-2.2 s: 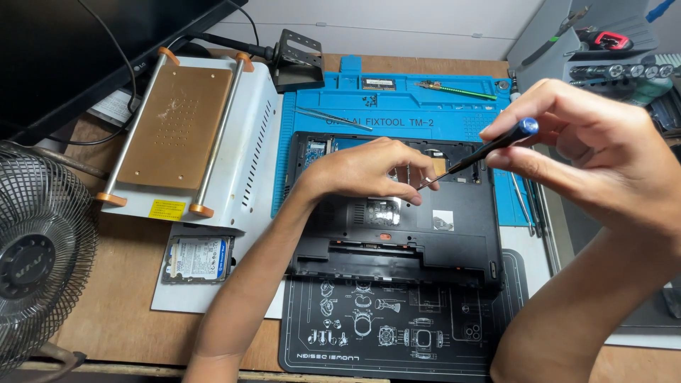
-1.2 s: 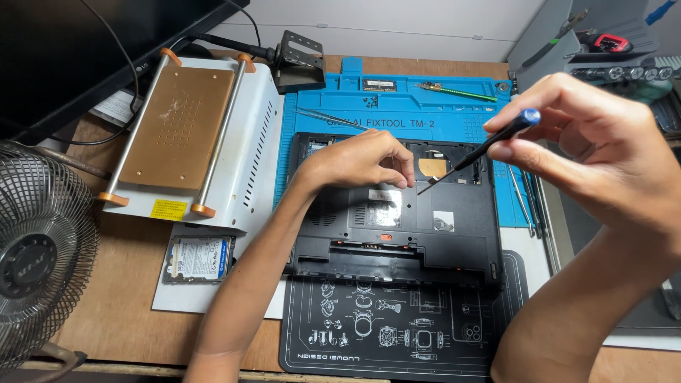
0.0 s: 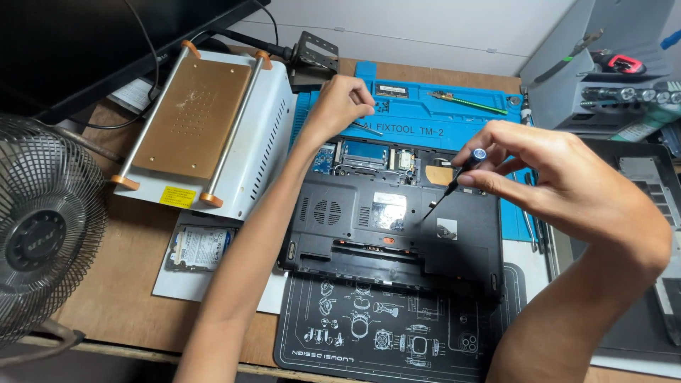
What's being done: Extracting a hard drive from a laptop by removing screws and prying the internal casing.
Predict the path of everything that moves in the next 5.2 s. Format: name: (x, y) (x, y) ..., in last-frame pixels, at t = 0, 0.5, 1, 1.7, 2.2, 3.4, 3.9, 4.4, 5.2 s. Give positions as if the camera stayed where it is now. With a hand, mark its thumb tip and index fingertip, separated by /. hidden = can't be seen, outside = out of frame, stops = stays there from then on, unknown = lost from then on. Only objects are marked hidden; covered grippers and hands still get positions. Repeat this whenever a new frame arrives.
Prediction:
black precision screwdriver with blue cap: (454, 183) (453, 184) (455, 184) (369, 209) stops
left hand: (376, 109)/(374, 109) (375, 108)/(377, 106) (373, 143)/(383, 142) (338, 185)/(348, 184) (353, 206)/(362, 207) (353, 214)/(357, 222) (354, 216)/(357, 223) (356, 218)/(354, 230) (355, 218)/(361, 221)
right hand: (466, 183)/(462, 172) (461, 182)/(461, 173) (464, 185)/(453, 182) (369, 221)/(367, 214) (372, 216)/(371, 209) (367, 218)/(356, 207) (368, 218)/(360, 207) (371, 221)/(362, 212) (376, 214)/(363, 208)

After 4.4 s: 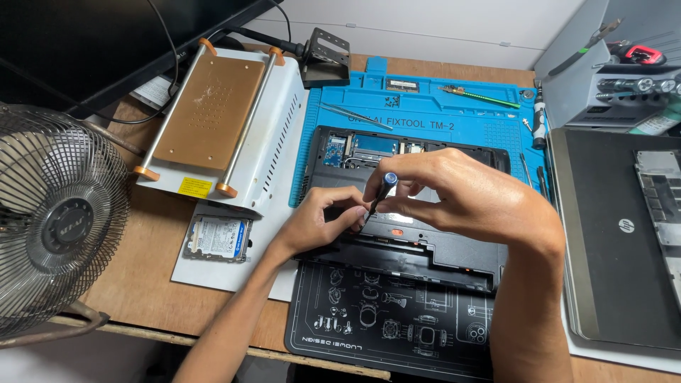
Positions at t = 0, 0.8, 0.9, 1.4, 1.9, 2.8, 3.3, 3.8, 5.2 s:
left hand: (367, 210)/(366, 221) (366, 210)/(373, 214) (366, 211)/(373, 214) (364, 208)/(372, 212) (363, 207)/(372, 209) (362, 216)/(368, 220) (364, 217)/(364, 222) (368, 214)/(374, 218) (366, 212)/(374, 218)
right hand: (382, 211)/(373, 202) (387, 205)/(375, 199) (385, 205)/(376, 200) (388, 205)/(377, 200) (379, 208)/(373, 195) (372, 213)/(370, 203) stops

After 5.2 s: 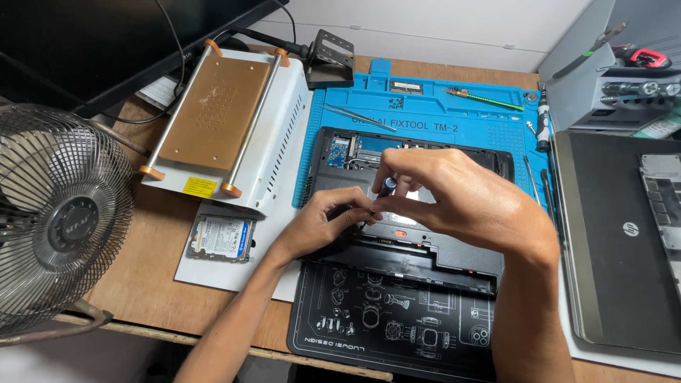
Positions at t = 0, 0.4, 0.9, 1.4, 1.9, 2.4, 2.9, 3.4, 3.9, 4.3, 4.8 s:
black precision screwdriver with blue cap: (380, 199) (380, 199) (378, 207) (377, 199) (377, 197) (378, 200) (367, 190) (369, 199) stops
left hand: (370, 213)/(378, 220) (370, 215)/(379, 219) (370, 219)/(376, 226) (371, 217)/(377, 222) (371, 218)/(376, 223) (371, 219)/(377, 224) (368, 214)/(369, 218) (369, 215)/(364, 222) (370, 218)/(363, 222) (367, 213)/(356, 221) (370, 218)/(377, 220)
right hand: (373, 212)/(382, 200) (373, 213)/(384, 202) (371, 220)/(385, 205) (375, 212)/(376, 195) (375, 208)/(387, 189) (376, 211)/(393, 198) (364, 198)/(368, 184) (369, 218)/(377, 188) (372, 203)/(371, 193) (358, 224)/(361, 196) (369, 213)/(356, 193)

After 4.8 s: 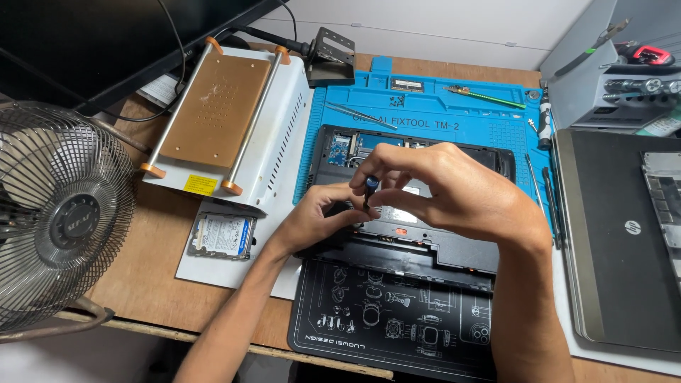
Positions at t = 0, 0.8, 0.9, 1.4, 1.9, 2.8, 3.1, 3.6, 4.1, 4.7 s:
left hand: (370, 214)/(377, 217) (372, 219)/(354, 217) (377, 225)/(359, 217) (369, 216)/(375, 220) (367, 214)/(366, 220) (372, 222)/(363, 215) (367, 215)/(365, 219) (369, 216)/(361, 220) (371, 217)/(373, 223) (370, 216)/(373, 221)
right hand: (368, 209)/(355, 190) (357, 226)/(363, 199) (361, 218)/(366, 197) (367, 205)/(367, 187) (365, 210)/(363, 188) (365, 213)/(367, 194) (368, 210)/(368, 192) (361, 218)/(362, 198) (367, 209)/(367, 196) (359, 220)/(362, 203)

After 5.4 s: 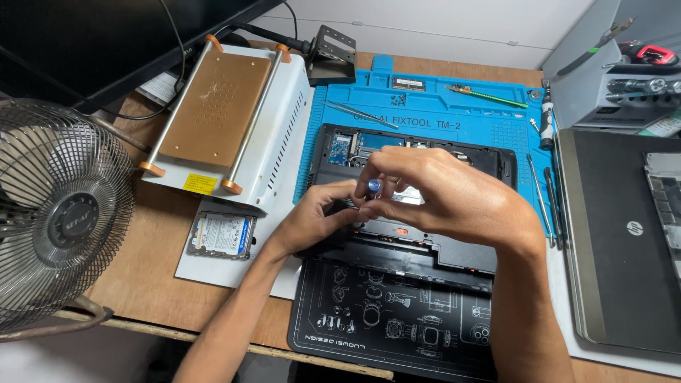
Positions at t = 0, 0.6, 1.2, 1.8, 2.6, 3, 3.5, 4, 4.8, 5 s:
left hand: (367, 214)/(372, 216) (371, 218)/(358, 219) (365, 214)/(370, 219) (367, 216)/(356, 217) (367, 215)/(375, 212) (373, 220)/(360, 219) (365, 212)/(374, 211) (372, 224)/(378, 208) (371, 220)/(358, 220) (367, 220)/(377, 212)

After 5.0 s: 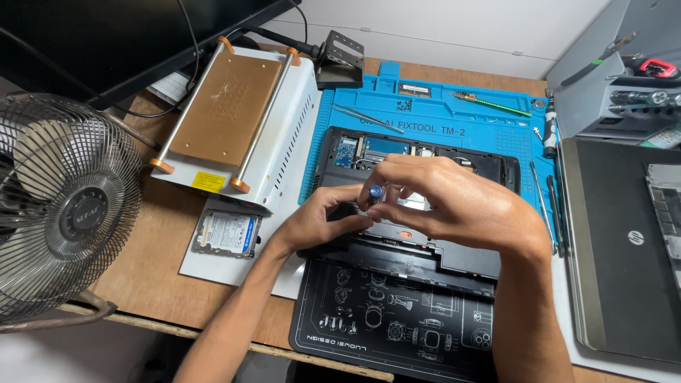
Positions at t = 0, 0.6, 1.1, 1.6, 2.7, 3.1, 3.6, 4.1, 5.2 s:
black precision screwdriver with blue cap: (375, 199) (368, 206) (375, 201) (366, 210) (408, 172) (408, 170) (436, 167) (459, 168) (474, 173)
left hand: (372, 221)/(381, 214) (374, 220)/(359, 218) (371, 217)/(372, 221) (376, 224)/(366, 219) (378, 216)/(380, 212) (376, 213)/(379, 212) (373, 205)/(382, 200) (371, 205)/(380, 198) (395, 105)/(397, 110)
right hand: (375, 210)/(368, 203) (369, 223)/(366, 207) (376, 212)/(364, 204) (367, 226)/(365, 209) (417, 177)/(407, 167) (416, 176)/(405, 164) (449, 163)/(445, 151) (472, 162)/(465, 154) (483, 166)/(477, 162)

